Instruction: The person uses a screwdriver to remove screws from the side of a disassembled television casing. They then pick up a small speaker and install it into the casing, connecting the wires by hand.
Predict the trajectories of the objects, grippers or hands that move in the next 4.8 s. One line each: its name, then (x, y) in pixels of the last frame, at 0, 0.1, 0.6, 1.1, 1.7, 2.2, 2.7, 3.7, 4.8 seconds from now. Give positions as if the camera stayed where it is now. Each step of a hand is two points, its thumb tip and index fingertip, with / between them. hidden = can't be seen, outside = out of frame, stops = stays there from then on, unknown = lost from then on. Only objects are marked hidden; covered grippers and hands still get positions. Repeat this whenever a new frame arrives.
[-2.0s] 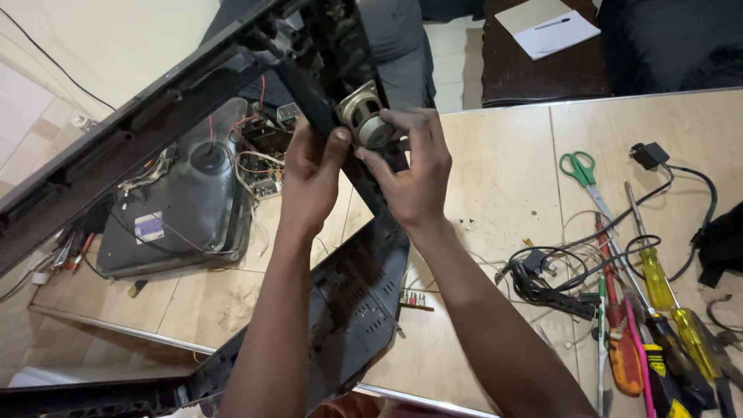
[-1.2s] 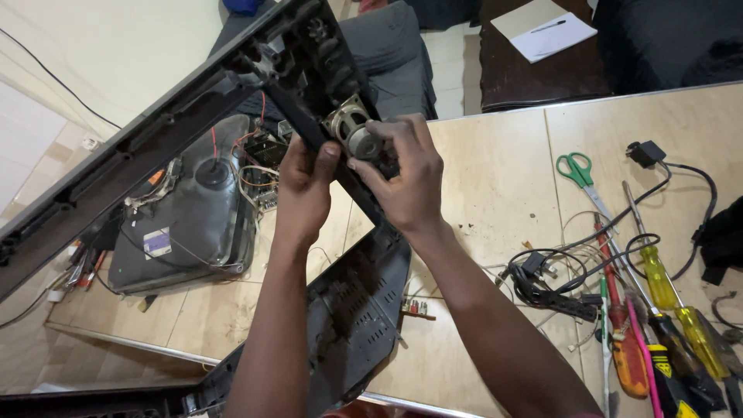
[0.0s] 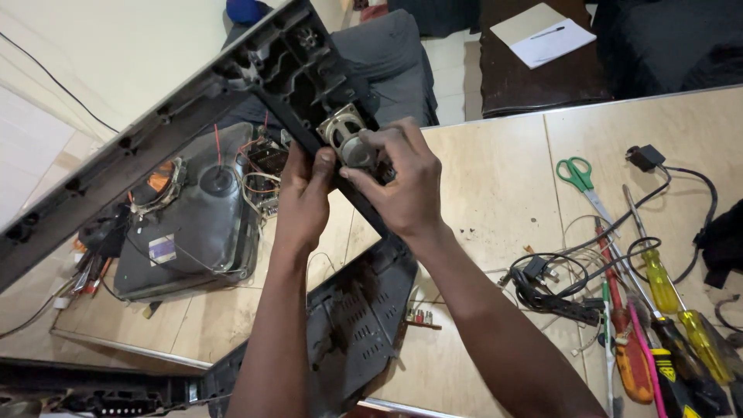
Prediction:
black plastic television casing: (279, 107) (278, 104) (277, 103) (293, 114) (280, 124) (279, 120) (278, 120) (285, 108) (292, 115)
small metal speaker with wire: (349, 139) (350, 137) (348, 135) (351, 143) (339, 149) (340, 145) (341, 148) (368, 149) (355, 197)
left hand: (323, 153)/(323, 134) (323, 153)/(324, 133) (321, 153)/(318, 132) (333, 168)/(328, 139) (330, 164)/(320, 141) (324, 160)/(323, 141) (325, 162)/(324, 143) (322, 167)/(309, 147) (336, 209)/(354, 172)
right hand: (336, 170)/(361, 140) (338, 169)/(361, 139) (340, 166)/(361, 133) (345, 172)/(360, 137) (353, 169)/(349, 137) (353, 167)/(346, 139) (361, 166)/(350, 142) (370, 168)/(394, 144) (369, 227)/(368, 168)

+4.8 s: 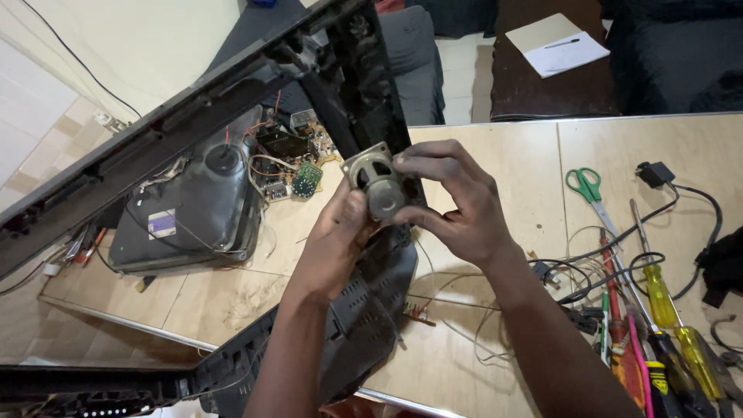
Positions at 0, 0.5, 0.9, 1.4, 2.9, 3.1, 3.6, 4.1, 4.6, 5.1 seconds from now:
black plastic television casing: (319, 99) (324, 104) (324, 104) (323, 104) (319, 100) (316, 100) (324, 109) (331, 106) (337, 107) (316, 105)
small metal speaker with wire: (377, 186) (343, 190) (405, 207) (382, 132) (373, 132) (371, 131) (372, 139) (374, 136) (379, 137) (425, 166)
left hand: (358, 196)/(374, 163) (364, 218)/(343, 165) (421, 239)/(395, 218) (363, 159)/(313, 116) (357, 144)/(341, 129) (357, 142)/(339, 126) (355, 143)/(336, 124) (361, 139)/(345, 118) (355, 144)/(344, 120) (332, 143)/(329, 117)
right hand: (390, 217)/(395, 157) (372, 270)/(378, 269) (399, 228)/(389, 206) (370, 161)/(403, 145) (364, 162)/(400, 138) (386, 172)/(418, 140) (382, 199)/(386, 182) (380, 185)/(378, 165) (368, 160)/(402, 129) (411, 179)/(439, 170)

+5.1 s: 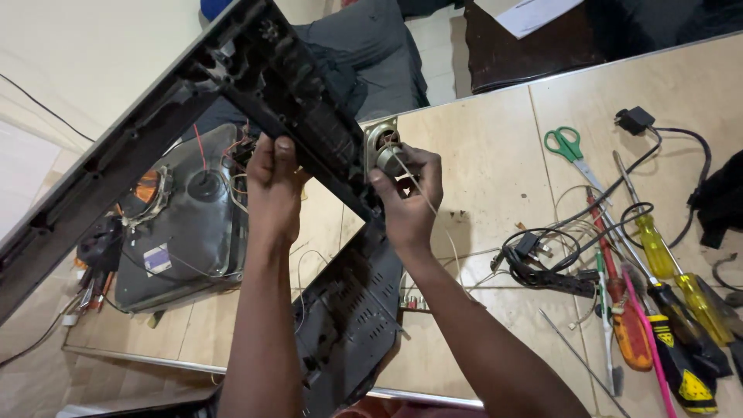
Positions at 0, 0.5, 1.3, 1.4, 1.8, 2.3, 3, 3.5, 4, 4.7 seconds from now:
small metal speaker with wire: (387, 151) (338, 131) (321, 129) (321, 129) (322, 128) (321, 129) (318, 129) (320, 129) (321, 128) (307, 127)
left hand: (286, 142)/(281, 115) (285, 142)/(288, 119) (283, 141)/(294, 127) (283, 141)/(294, 126) (282, 144)/(288, 121) (280, 143)/(293, 125) (277, 146)/(288, 127) (288, 146)/(292, 132) (335, 146)/(296, 124) (315, 138)/(288, 128)
right hand: (373, 167)/(402, 152) (326, 158)/(359, 125) (310, 157)/(339, 119) (312, 157)/(339, 119) (311, 156)/(340, 121) (310, 160)/(339, 120) (310, 158)/(336, 121) (311, 158)/(338, 120) (328, 155)/(352, 109) (365, 178)/(379, 145)

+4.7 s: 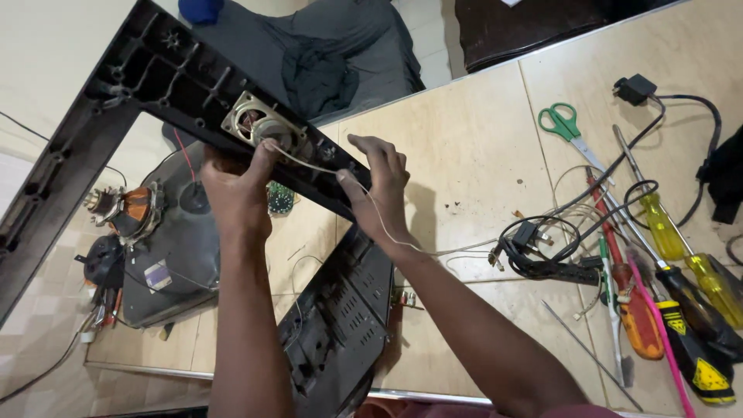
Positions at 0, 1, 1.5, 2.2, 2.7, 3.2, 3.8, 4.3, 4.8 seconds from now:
black plastic television casing: (186, 114) (226, 145) (223, 165) (221, 160) (217, 165) (215, 167) (196, 174) stops
small metal speaker with wire: (265, 128) (268, 166) (272, 173) (274, 173) (273, 185) (298, 149) (270, 180) (271, 198) (271, 199)
left hand: (274, 138)/(246, 131) (266, 179)/(262, 154) (263, 196)/(277, 167) (270, 199)/(274, 162) (269, 217)/(274, 166) (255, 214)/(211, 163) (217, 213)/(249, 190) (222, 195)/(249, 195) (222, 198)/(252, 190)
right hand: (337, 173)/(347, 137) (365, 226)/(360, 187) (413, 415)/(411, 396) (289, 228)/(230, 133) (295, 215)/(251, 155) (313, 172)/(296, 94) (328, 207)/(303, 137) (339, 216)/(251, 179) (311, 216)/(245, 173)

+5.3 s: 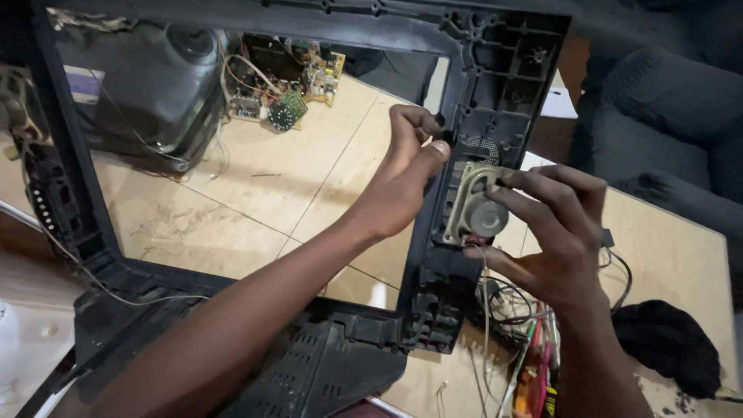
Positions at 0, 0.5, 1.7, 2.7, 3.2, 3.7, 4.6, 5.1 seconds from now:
black plastic television casing: (453, 110) (455, 111) (452, 113) (451, 123) (442, 123) (452, 122) (440, 218) (451, 254)
small metal speaker with wire: (481, 209) (479, 204) (479, 184) (478, 186) (470, 180) (479, 181) (480, 177) (487, 183)
left hand: (437, 151)/(432, 128) (442, 154)/(453, 108) (445, 152)/(459, 112) (478, 205)/(451, 105) (471, 192)/(444, 111) (482, 190)/(449, 110) (478, 185)/(457, 117) (484, 189)/(463, 130)
right hand: (457, 254)/(490, 192) (457, 236)/(491, 188) (460, 219)/(488, 170) (457, 218)/(491, 170) (537, 219)/(597, 166) (660, 269)/(705, 240) (633, 305)/(633, 289) (632, 314)/(640, 293)

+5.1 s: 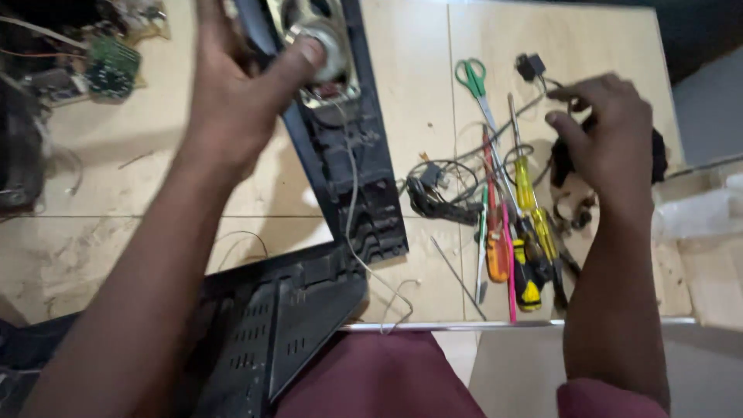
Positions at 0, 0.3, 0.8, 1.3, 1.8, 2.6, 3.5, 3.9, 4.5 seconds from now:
black plastic television casing: (319, 163) (318, 197) (338, 200) (236, 69) outside outside outside outside outside
small metal speaker with wire: (316, 44) (295, 58) (284, 50) (297, 67) (289, 70) (288, 73) (279, 79) (285, 84) (276, 73)
left hand: (313, 55)/outside (285, 48)/(258, 11) (281, 48)/outside (302, 90)/outside (301, 107)/outside (292, 106)/outside (283, 117)/outside (288, 118)/outside (279, 107)/outside
right hand: (554, 127)/(558, 100) (593, 174)/(601, 148) (548, 184)/(554, 166) (372, 133)/(382, 123) (427, 4)/outside outside outside (358, 12)/outside (310, 0)/outside

